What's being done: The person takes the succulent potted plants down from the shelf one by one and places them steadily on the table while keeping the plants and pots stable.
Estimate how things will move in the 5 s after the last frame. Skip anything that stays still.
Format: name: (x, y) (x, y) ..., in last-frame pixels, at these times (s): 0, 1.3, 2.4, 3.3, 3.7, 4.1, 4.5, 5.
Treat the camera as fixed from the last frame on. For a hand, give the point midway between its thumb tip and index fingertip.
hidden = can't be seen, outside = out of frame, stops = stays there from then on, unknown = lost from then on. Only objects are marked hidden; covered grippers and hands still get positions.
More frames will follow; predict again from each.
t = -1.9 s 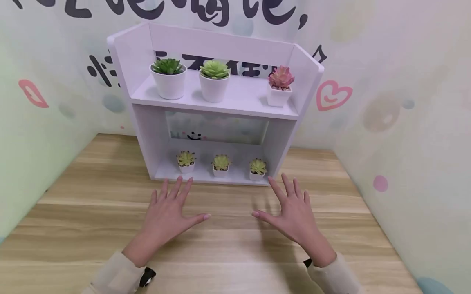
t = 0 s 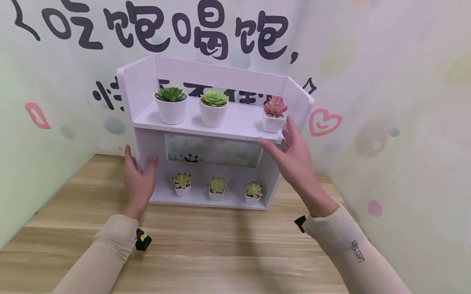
left hand: (141, 151) (149, 158) stops
right hand: (274, 126) (268, 110) (266, 114) (265, 117) stops

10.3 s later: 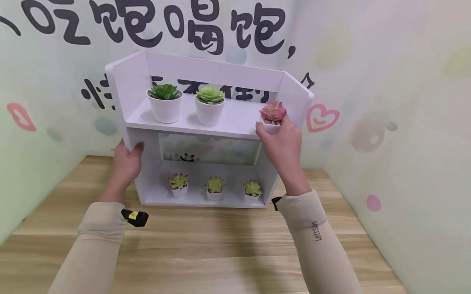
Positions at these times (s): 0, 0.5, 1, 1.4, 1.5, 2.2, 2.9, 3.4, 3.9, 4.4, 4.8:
pink succulent in square white pot: (272, 119) (275, 123) (276, 124) (275, 126) (276, 126) (275, 135) (274, 147) (273, 160) (273, 171) (267, 183) (265, 191)
right hand: (266, 120) (267, 123) (267, 123) (267, 126) (267, 126) (265, 135) (263, 150) (262, 163) (261, 172) (257, 183) (256, 190)

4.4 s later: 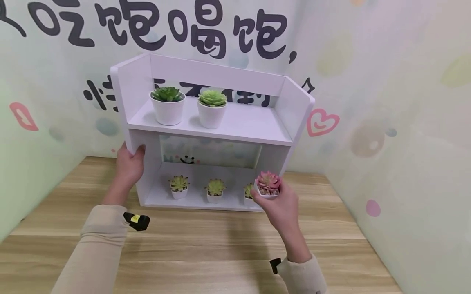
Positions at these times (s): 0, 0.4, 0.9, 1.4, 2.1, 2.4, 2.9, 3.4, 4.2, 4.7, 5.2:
pink succulent in square white pot: (268, 186) (265, 194) (262, 197) (258, 201) (251, 207) (249, 210) (245, 213) (245, 213) (243, 214) (243, 213) (240, 217)
right hand: (257, 185) (257, 193) (255, 196) (249, 202) (244, 209) (243, 212) (239, 216) (239, 216) (240, 216) (242, 211) (240, 193)

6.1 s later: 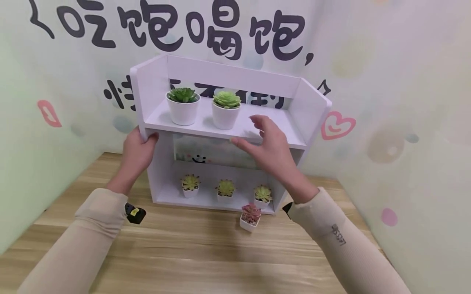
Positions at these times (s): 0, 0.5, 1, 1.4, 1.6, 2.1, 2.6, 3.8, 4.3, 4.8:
left hand: (155, 130) (154, 120) stops
right hand: (241, 129) (235, 114) (227, 107) (221, 105) (222, 105) (223, 108) (221, 112) (221, 106) stops

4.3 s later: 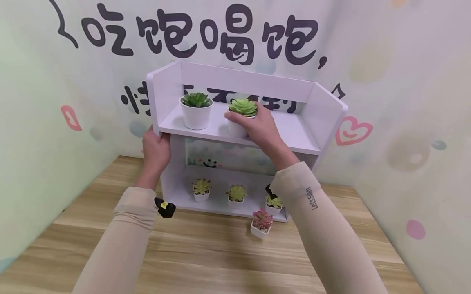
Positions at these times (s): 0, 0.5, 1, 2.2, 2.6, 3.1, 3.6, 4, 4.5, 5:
right hand: (235, 111) (235, 112) (235, 112) (235, 113) (234, 115) (234, 118) (231, 120) stops

